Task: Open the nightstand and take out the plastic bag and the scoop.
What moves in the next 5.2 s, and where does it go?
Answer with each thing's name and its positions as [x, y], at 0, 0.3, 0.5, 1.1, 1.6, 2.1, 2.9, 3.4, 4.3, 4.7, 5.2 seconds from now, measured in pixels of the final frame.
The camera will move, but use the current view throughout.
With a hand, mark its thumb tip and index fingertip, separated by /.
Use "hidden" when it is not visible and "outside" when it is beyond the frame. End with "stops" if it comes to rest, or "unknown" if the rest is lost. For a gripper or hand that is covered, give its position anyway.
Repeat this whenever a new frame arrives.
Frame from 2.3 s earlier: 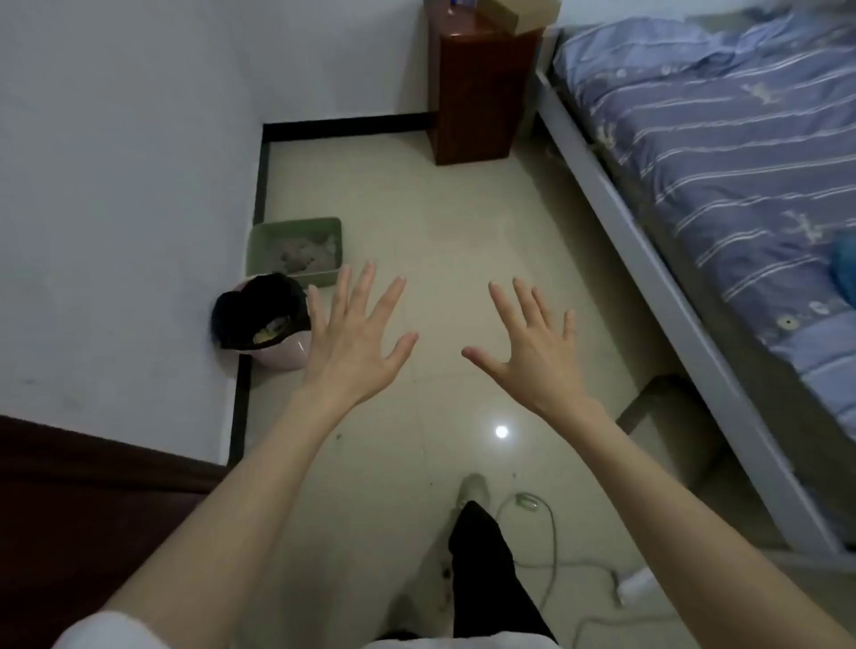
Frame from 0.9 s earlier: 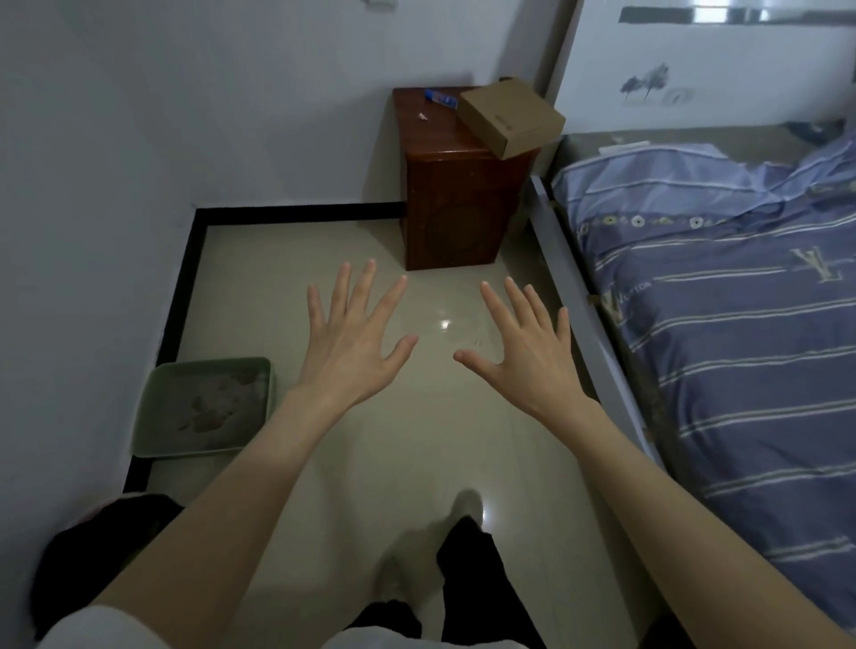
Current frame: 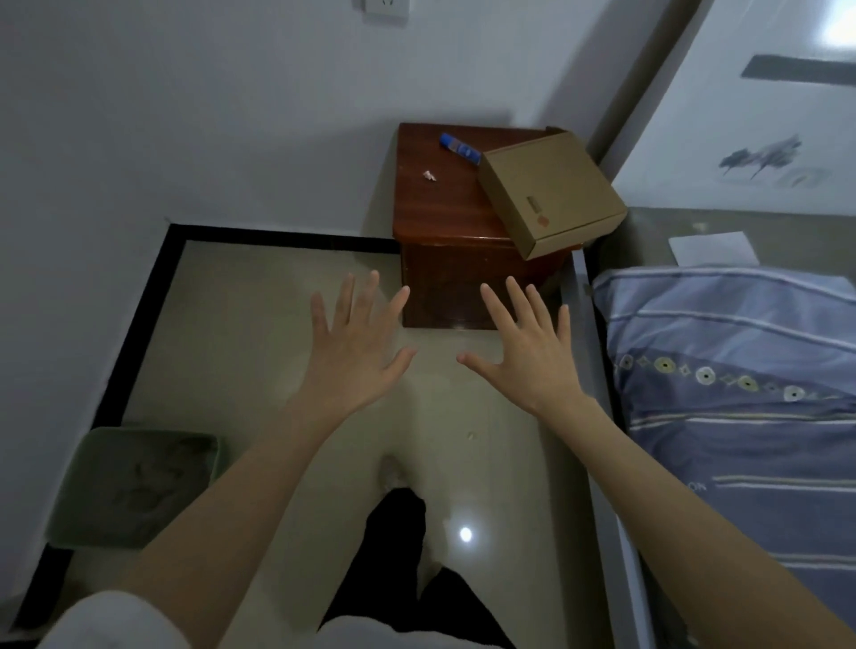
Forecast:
red-brown wooden nightstand door: [468, 302] [468, 302] [468, 302] [468, 302] [460, 297] [462, 300] [469, 329] [489, 346] [546, 350] [564, 338] [564, 338]
left hand: [411, 342]/[402, 284] [413, 286]/[401, 246] [419, 290]/[407, 255] [426, 292]/[405, 266] [426, 282]/[411, 259] [413, 283]/[409, 279] [433, 342]/[432, 344] [487, 384]/[490, 377] [535, 400]/[532, 372] [459, 364]/[453, 335] [415, 344]/[415, 325]
right hand: [457, 347]/[487, 275] [452, 284]/[474, 232] [448, 271]/[463, 227] [449, 265]/[458, 231] [454, 265]/[458, 230] [450, 265]/[456, 231] [454, 334]/[454, 322] [492, 363]/[488, 356] [554, 378]/[562, 351] [484, 356]/[486, 330] [443, 330]/[445, 327]

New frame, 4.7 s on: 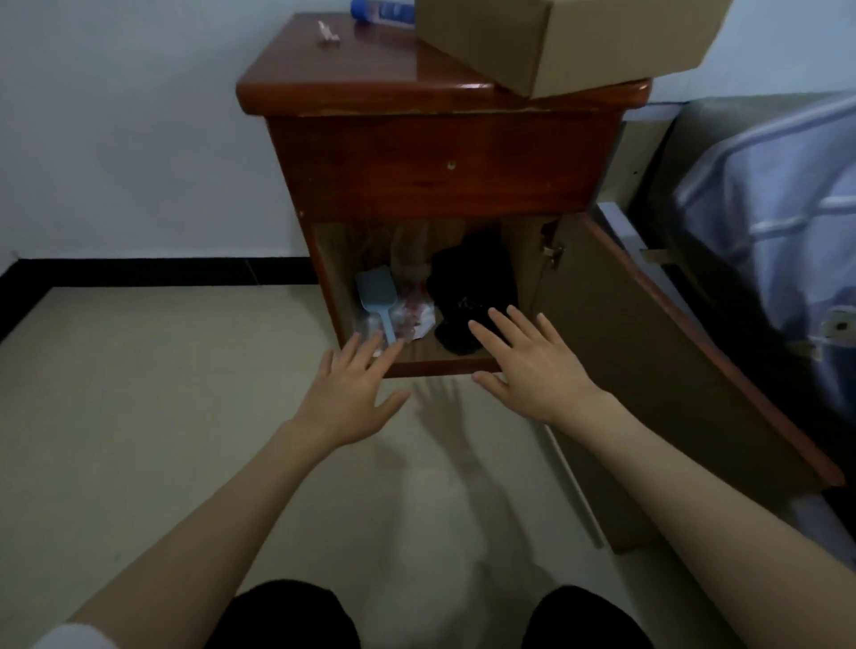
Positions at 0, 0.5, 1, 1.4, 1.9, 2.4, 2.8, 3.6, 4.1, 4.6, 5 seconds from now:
light blue plastic scoop: [379, 294] [379, 294] [376, 297] [418, 292] [450, 313] [453, 323] [406, 320] outside outside outside outside
clear plastic bag with red print: [411, 308] [411, 308] [411, 308] [411, 308] [395, 312] [401, 308] [368, 292] outside hidden outside outside
left hand: [413, 388]/[401, 334] [355, 389]/[357, 359] [368, 373]/[367, 344] [391, 348]/[391, 320] [404, 357]/[405, 327] [387, 323]/[389, 321] [341, 327]/[350, 331] outside unknown
right hand: [471, 365]/[470, 310] [403, 359]/[409, 357] [384, 341]/[382, 342] [436, 327]/[430, 328] [461, 339]/[461, 339] [450, 348]/[446, 344] [400, 316]/[399, 343] outside outside outside outside

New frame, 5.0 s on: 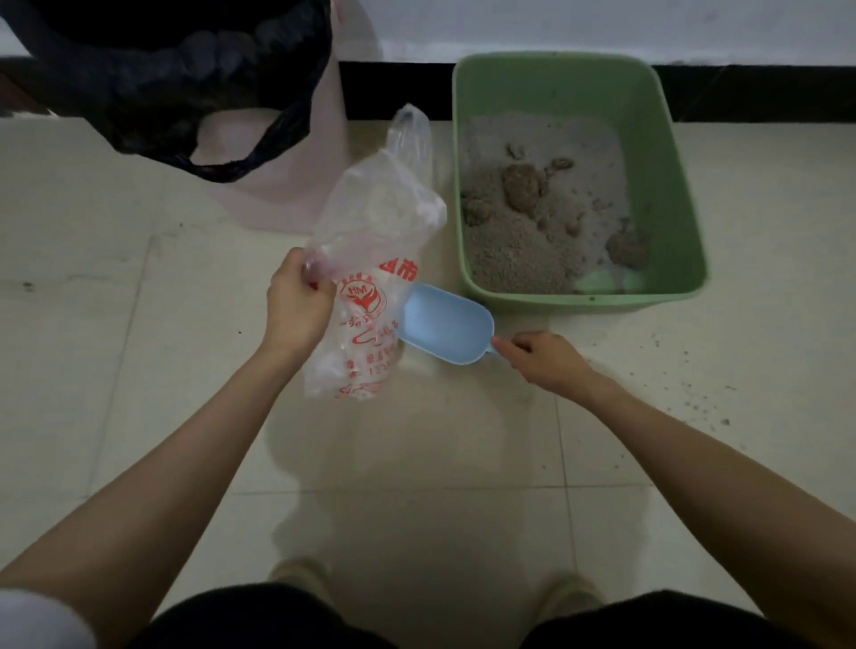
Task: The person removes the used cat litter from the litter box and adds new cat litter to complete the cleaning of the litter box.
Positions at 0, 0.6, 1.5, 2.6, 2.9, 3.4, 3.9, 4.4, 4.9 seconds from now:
light blue plastic scoop: [451, 327] [450, 351] stops
clear plastic bag with red print: [370, 274] [377, 265] [362, 325] [335, 291] [322, 305] [311, 278] [332, 305] [311, 323] [323, 334]
left hand: [325, 280]/[329, 263] [345, 284]/[337, 248] [367, 285]/[358, 282] [186, 258]/[201, 234] [230, 294]/[205, 287] [286, 350]/[279, 341] [305, 306]/[289, 303] [184, 345]/[206, 321] [224, 329]/[191, 331]
right hand: [494, 335]/[523, 369] [447, 233]/[448, 279] [378, 242]/[364, 234] [461, 225]/[456, 236] [405, 230]/[425, 261] [359, 289]/[357, 299] [389, 290]/[374, 303] [416, 277]/[393, 276] [404, 292]/[401, 293]

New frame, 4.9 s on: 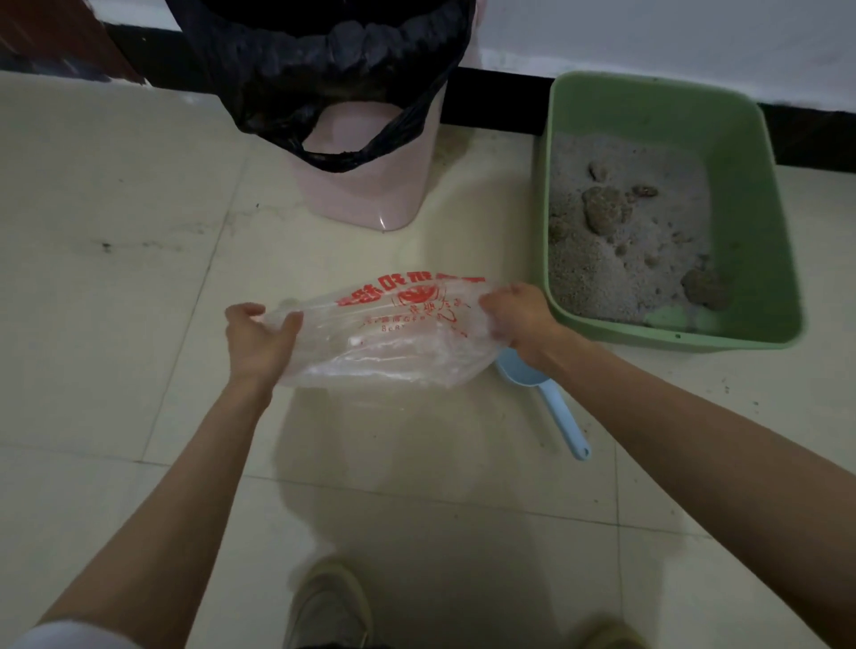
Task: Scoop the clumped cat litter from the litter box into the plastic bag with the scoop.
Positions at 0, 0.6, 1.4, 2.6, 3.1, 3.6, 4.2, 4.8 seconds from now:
light blue plastic scoop: [532, 375] [532, 375] [553, 360] [705, 245] [657, 203] [662, 190] [628, 161] [681, 167]
clear plastic bag with red print: [388, 332] [409, 331] [398, 335] [363, 309] stops
large cat litter clump: [605, 209] [605, 209] [605, 209] [613, 209] [602, 191] [595, 184] [576, 155] [631, 185]
left hand: [298, 315]/[263, 312] [408, 370]/[428, 345] [454, 328]/[467, 306] [553, 259]/[530, 209] [560, 257]/[550, 204] [568, 256]/[555, 201] [562, 249]/[551, 198] [556, 248]/[546, 200]
right hand: [482, 302]/[479, 303] [475, 287]/[489, 292] [550, 416]/[545, 414] [679, 277]/[684, 286] [645, 254]/[644, 264] [637, 229]/[645, 241] [605, 183]/[596, 208] [658, 214]/[661, 232]

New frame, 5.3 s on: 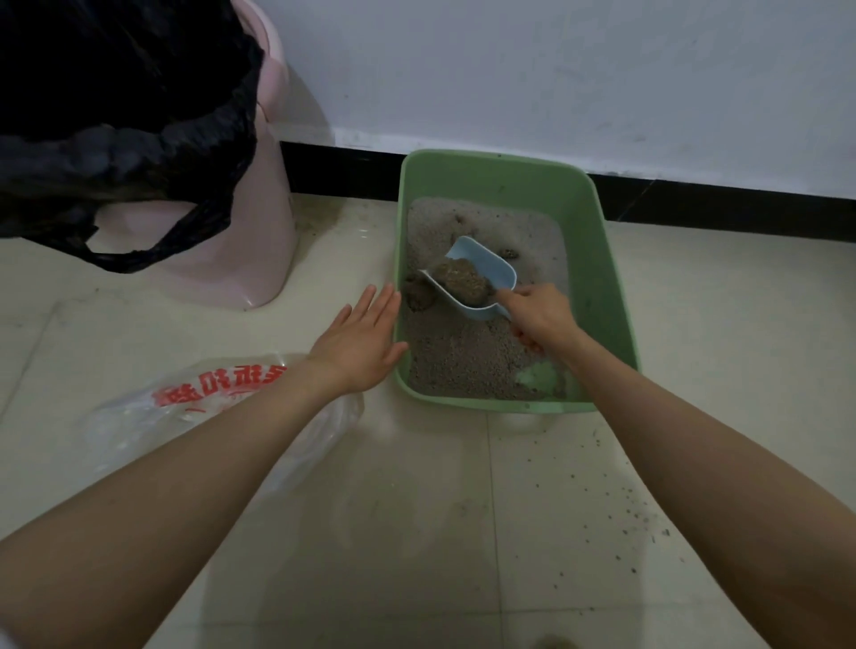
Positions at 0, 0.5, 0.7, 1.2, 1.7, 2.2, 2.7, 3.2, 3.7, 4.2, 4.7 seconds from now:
light blue plastic scoop: [475, 281] [453, 279] [447, 280] [457, 287] [476, 256] [350, 373] [319, 406] [408, 291] [479, 309] [456, 288] [457, 278]
clear plastic bag with red print: [207, 401] [207, 401] [207, 401] [207, 401] [315, 394] [293, 425] [276, 447] [276, 447] [287, 373] stops
large cat litter clump: [460, 280] [433, 277] [431, 277] [432, 279] [444, 236] [326, 354] [286, 401] [291, 408] stops
left hand: [404, 339]/[395, 288] [402, 356]/[394, 301] [402, 357]/[394, 301] [330, 419]/[333, 342] [308, 323]/[297, 302] [236, 372]/[241, 350] [229, 370]/[241, 352] [284, 314]/[301, 303] [410, 331]/[397, 284] stops
right hand: [499, 292]/[499, 316] [484, 278]/[499, 305] [479, 274]/[499, 297] [490, 306]/[497, 333] [504, 292]/[500, 313] [390, 385]/[394, 415] [342, 387]/[371, 373] [456, 291]/[464, 319] [518, 315]/[528, 339] [490, 280]/[507, 290] [497, 258]/[519, 281]

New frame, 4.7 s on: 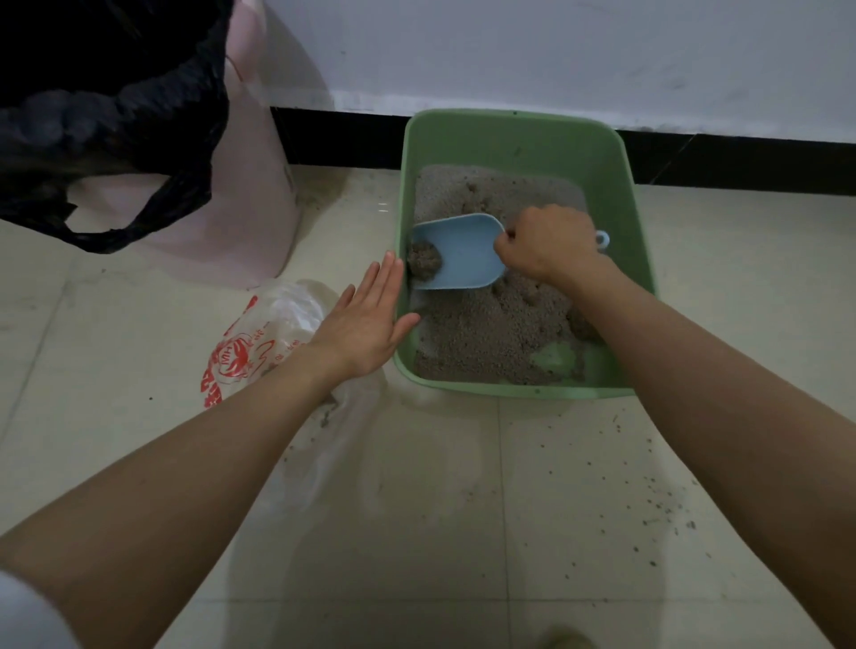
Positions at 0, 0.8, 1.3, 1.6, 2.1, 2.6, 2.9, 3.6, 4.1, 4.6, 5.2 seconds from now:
light blue plastic scoop: [463, 252] [474, 278] [432, 255] [329, 358] [363, 311] [574, 264] [586, 247] [555, 310] [539, 284] [593, 252] [541, 264]
clear plastic bag with red print: [270, 348] [270, 348] [270, 348] [267, 434] [258, 425] [256, 353] stops
small round cat litter clump: [423, 260] [426, 265] [369, 240] [282, 360] [241, 430] hidden hidden hidden hidden hidden hidden
left hand: [415, 312]/[396, 258] [407, 315]/[398, 260] [279, 335]/[279, 277] [231, 360]/[232, 350] [251, 339]/[249, 296] [411, 305]/[398, 259] [417, 305]/[399, 248] [403, 306]/[397, 252] stops
right hand: [507, 228]/[531, 254] [515, 288]/[521, 316] [487, 263]/[489, 294] [389, 341]/[409, 372] [419, 294]/[433, 320] [606, 281]/[598, 292] [627, 250]/[625, 270] [584, 316]/[578, 333] [559, 302]/[558, 315] [645, 234]/[646, 239] [570, 282]/[560, 287]

